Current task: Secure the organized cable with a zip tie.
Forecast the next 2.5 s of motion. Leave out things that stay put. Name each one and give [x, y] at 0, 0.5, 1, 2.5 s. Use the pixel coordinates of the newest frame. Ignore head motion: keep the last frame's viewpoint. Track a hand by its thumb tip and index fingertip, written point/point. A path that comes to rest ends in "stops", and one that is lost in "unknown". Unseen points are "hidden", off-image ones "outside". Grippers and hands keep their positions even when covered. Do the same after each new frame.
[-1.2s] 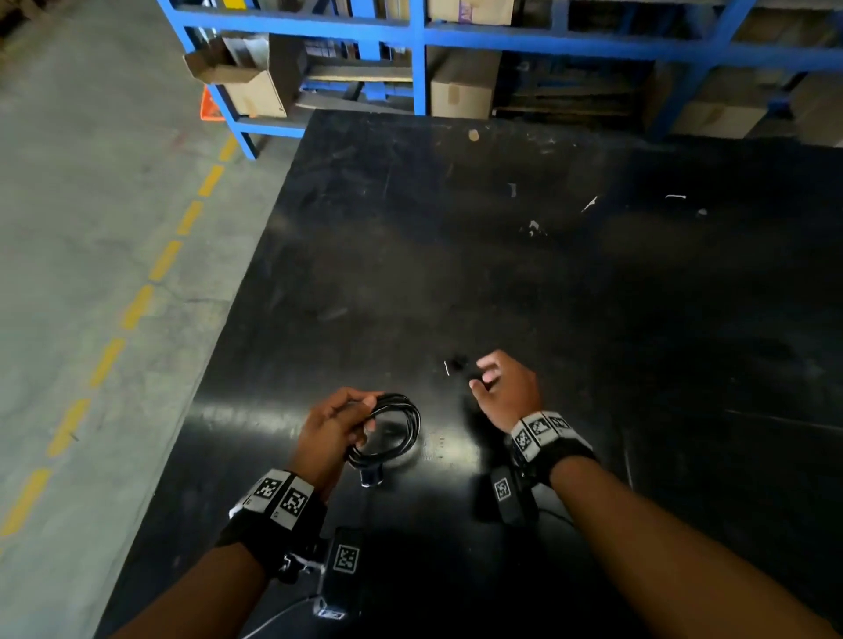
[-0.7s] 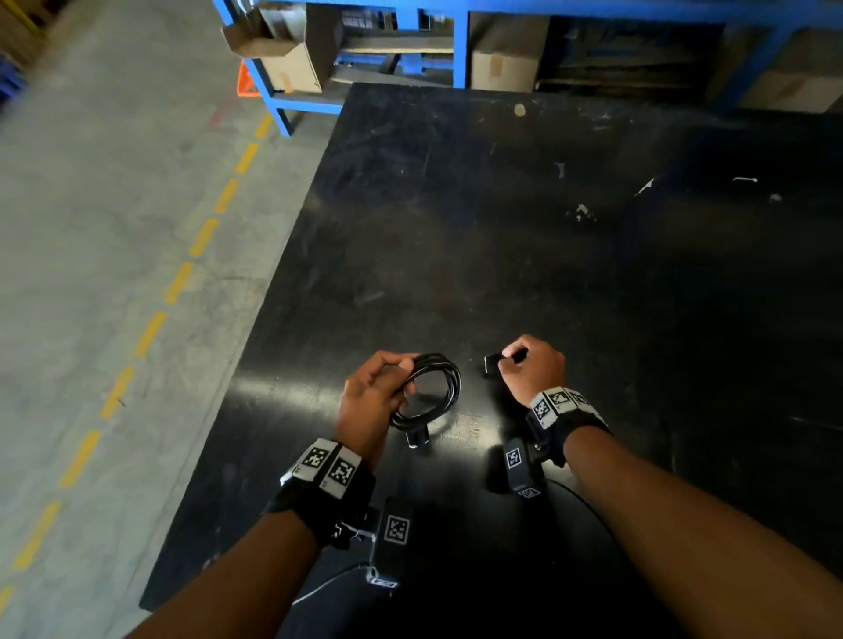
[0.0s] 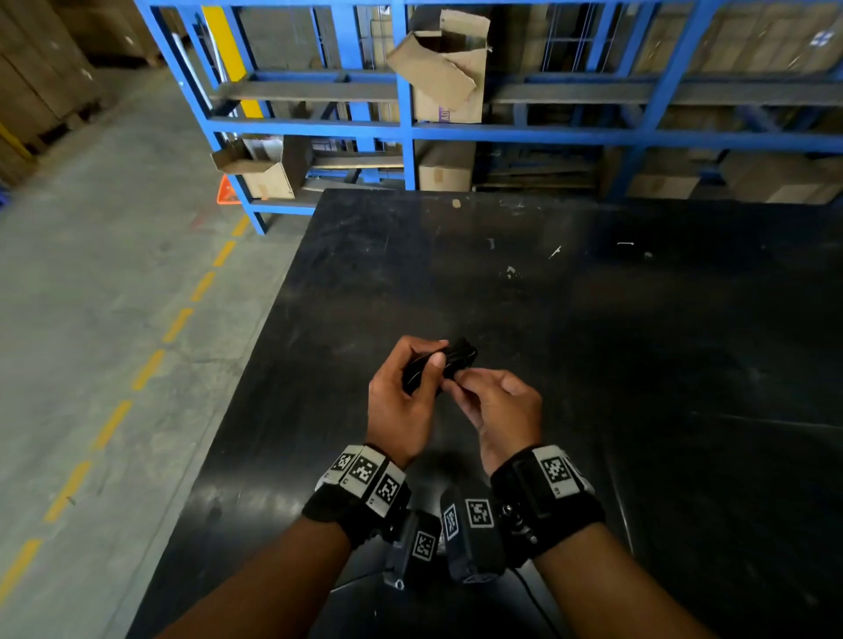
coiled black cable: [439, 364] [441, 387] [434, 387] [458, 383]
short black cable tie with white tip: [462, 353] [458, 361] [446, 356] [510, 377]
left hand: [436, 358]/[442, 355] [443, 383]/[444, 379] [423, 375]/[439, 370] [406, 387]/[415, 373]
right hand: [459, 377]/[464, 374] [464, 392]/[479, 383] [455, 395]/[468, 388] [507, 390]/[515, 375]

